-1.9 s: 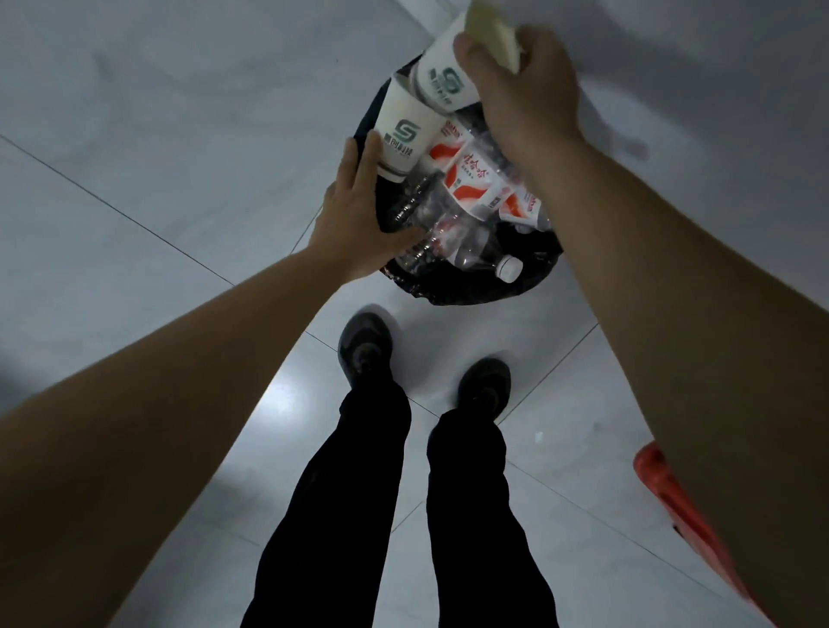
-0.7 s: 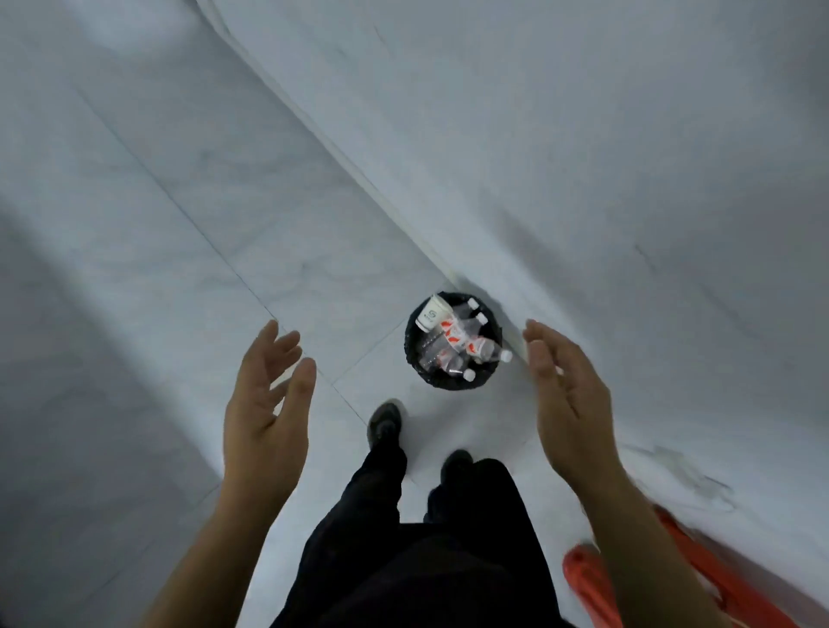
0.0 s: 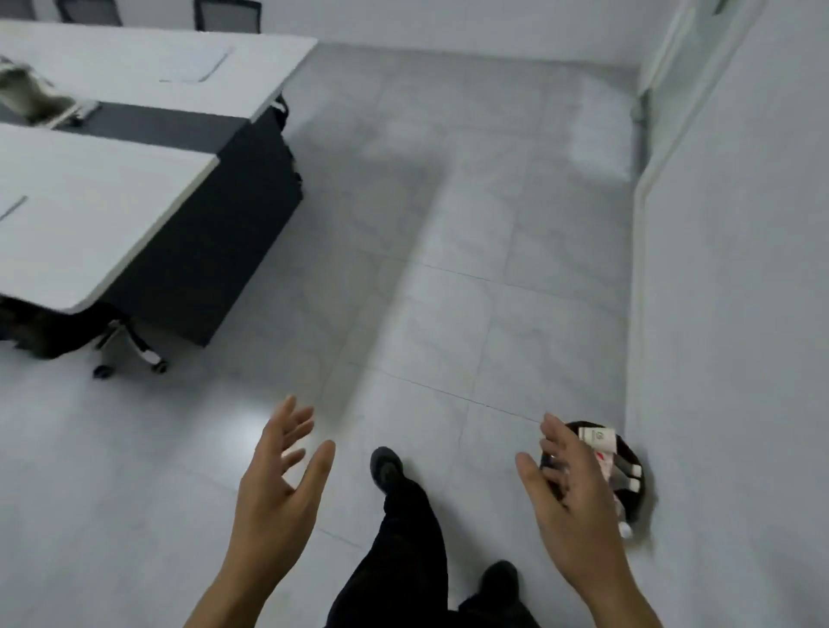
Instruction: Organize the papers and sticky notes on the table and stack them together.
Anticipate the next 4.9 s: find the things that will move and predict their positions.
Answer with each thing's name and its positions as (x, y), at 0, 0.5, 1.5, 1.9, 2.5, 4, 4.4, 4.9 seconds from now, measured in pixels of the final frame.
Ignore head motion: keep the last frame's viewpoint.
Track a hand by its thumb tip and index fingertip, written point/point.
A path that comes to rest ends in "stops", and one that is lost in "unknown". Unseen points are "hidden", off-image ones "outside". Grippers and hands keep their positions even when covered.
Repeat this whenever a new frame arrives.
left hand: (328, 450)/(301, 395) outside outside outside outside outside outside outside
right hand: (520, 459)/(539, 416) outside outside outside outside outside outside outside

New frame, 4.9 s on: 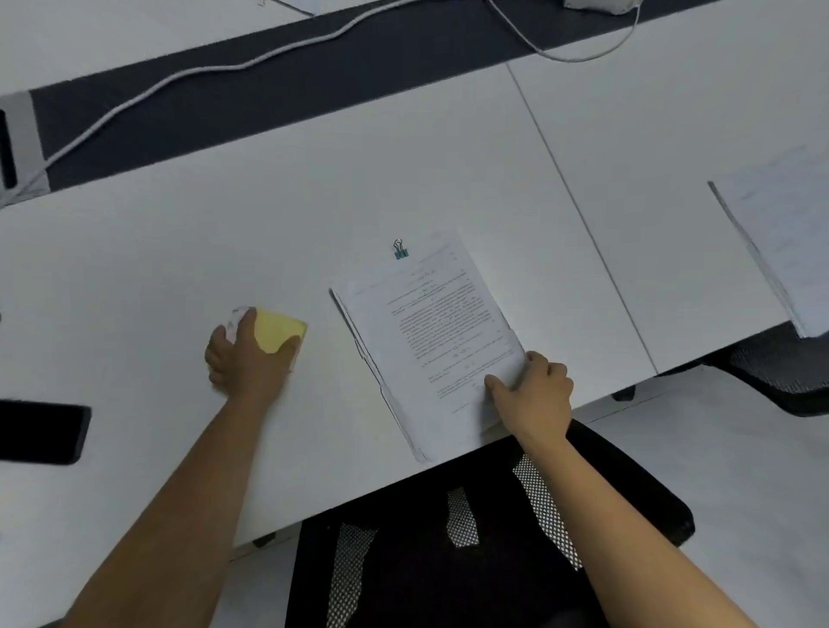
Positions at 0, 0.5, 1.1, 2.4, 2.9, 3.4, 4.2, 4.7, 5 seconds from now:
printed text document with teal binder clip: (434, 343) (422, 360) (477, 351) outside outside outside outside outside outside
yellow sticky note pad: (277, 333) (327, 435) (360, 419) outside outside outside outside outside outside
left hand: (298, 339)/(249, 314) (354, 458)/(286, 418) (359, 429)/(356, 421) outside outside outside outside outside outside
right hand: (488, 378)/(530, 358) (453, 407)/(491, 399) (536, 404)/(523, 397) outside outside outside outside outside outside

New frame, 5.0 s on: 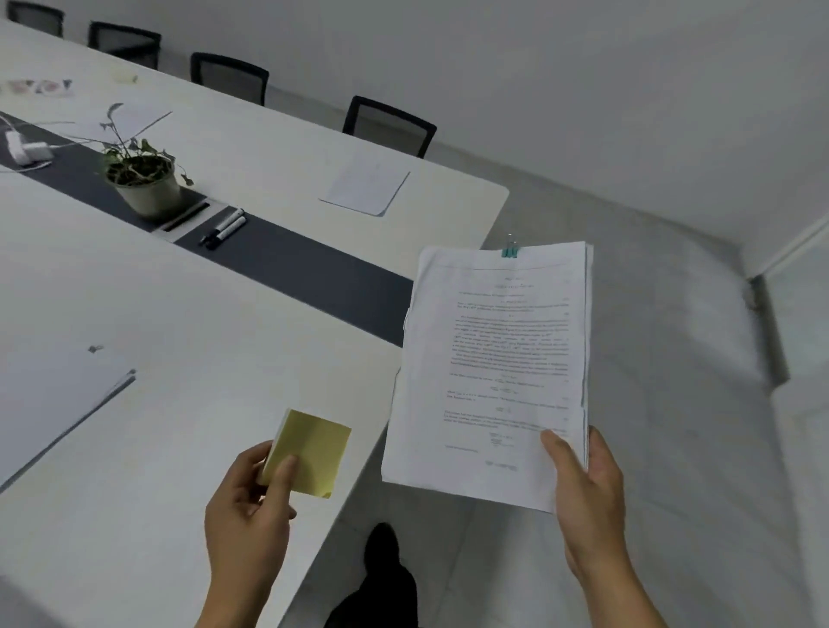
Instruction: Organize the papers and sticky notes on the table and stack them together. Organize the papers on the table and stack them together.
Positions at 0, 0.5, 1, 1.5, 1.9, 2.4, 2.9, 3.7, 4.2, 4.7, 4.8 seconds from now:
printed text document with teal binder clip: (492, 373) (529, 252) (472, 214) (435, 245) (444, 232) stops
yellow sticky note pad: (307, 453) (418, 250) (435, 236) (437, 265) stops
left hand: (289, 456)/(284, 444) (406, 249)/(407, 236) (432, 233)/(431, 229) (433, 265)/(431, 260) (428, 258)/(413, 258) (447, 277)/(433, 268) (442, 243)/(421, 244) outside unknown
right hand: (551, 432)/(549, 415) (573, 278)/(572, 265) (511, 205)/(506, 198) (466, 229)/(464, 212) (466, 255)/(457, 240) (472, 258)/(459, 242) (483, 205)/(466, 201) (460, 515)/(428, 520) outside unknown

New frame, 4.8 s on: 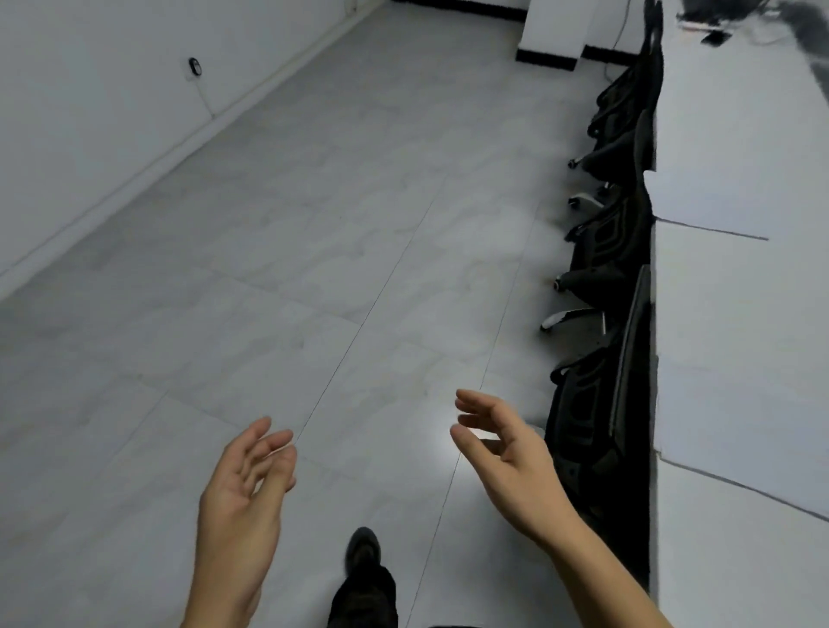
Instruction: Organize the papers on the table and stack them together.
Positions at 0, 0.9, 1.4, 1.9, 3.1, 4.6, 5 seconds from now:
handwritten sheets with paper clip: (710, 205) (710, 205) (710, 205) (690, 210) outside outside hidden
blank paper stack with teal binder clip: (741, 434) (741, 434) (741, 434) (741, 434) (745, 387) outside hidden
left hand: (287, 448)/(272, 414) (578, 79)/(585, 62) (681, 133)/(691, 134) (652, 190)/(658, 177) (790, 176)/(814, 175) outside unknown
right hand: (458, 428)/(457, 397) (637, 130)/(650, 120) (699, 163)/(716, 165) (675, 202)/(690, 213) (718, 323)/(723, 322) outside unknown

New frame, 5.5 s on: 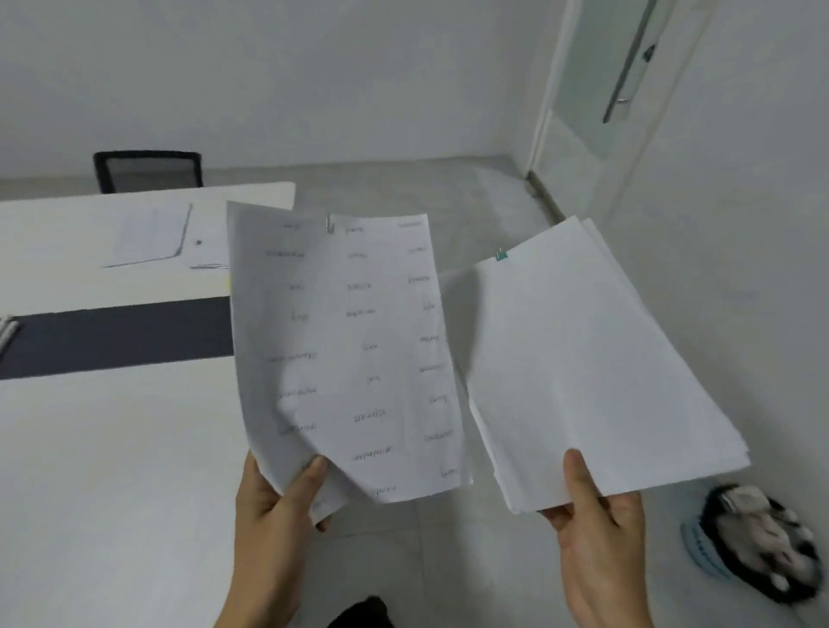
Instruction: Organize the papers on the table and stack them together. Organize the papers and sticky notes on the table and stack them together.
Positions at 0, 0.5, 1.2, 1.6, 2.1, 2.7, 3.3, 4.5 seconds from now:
handwritten sheets with paper clip: (347, 356) (313, 202) (216, 181) (173, 211) (200, 193) (247, 228) (244, 184) hidden
blank paper stack with teal binder clip: (596, 375) (447, 175) (296, 116) (231, 174) (245, 181) (240, 189) hidden hidden
left hand: (319, 456)/(302, 421) (314, 250)/(297, 232) (255, 212)/(230, 209) (217, 232)/(192, 232) (231, 211)/(211, 208) (276, 237)/(262, 245) (242, 189)/(220, 200) (206, 90)/(188, 85)
right hand: (577, 457)/(596, 425) (458, 241)/(464, 221) (321, 159)/(315, 157) (264, 211)/(263, 215) (275, 205)/(291, 222) (294, 211)/(285, 216) (283, 154)/(278, 155) (243, 71)/(236, 64)

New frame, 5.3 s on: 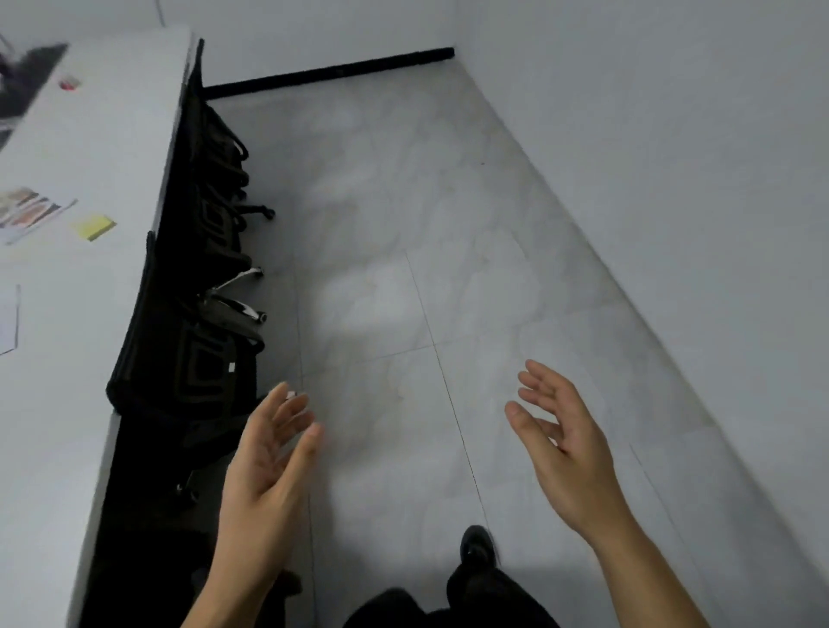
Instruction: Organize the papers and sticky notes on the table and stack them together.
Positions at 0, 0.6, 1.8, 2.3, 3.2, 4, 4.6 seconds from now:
yellow sticky note pad: (95, 227) (95, 227) (95, 227) (87, 228) (97, 190) (102, 142) (264, 251)
food picture printout with yellow binder clip: (26, 212) (26, 212) (26, 212) (13, 205) (136, 196) (42, 152) (69, 325)
left hand: (313, 432)/(289, 381) (200, 145)/(177, 135) (60, 169)/(39, 180) (103, 223)/(81, 236) (113, 183)/(91, 193) (108, 141)/(83, 146) (267, 250)/(276, 261)
right hand: (511, 406)/(525, 363) (317, 120)/(316, 100) (81, 125)/(68, 120) (33, 190)/(36, 185) (153, 175)/(169, 177) (89, 104)/(81, 103) (122, 215)/(121, 212)

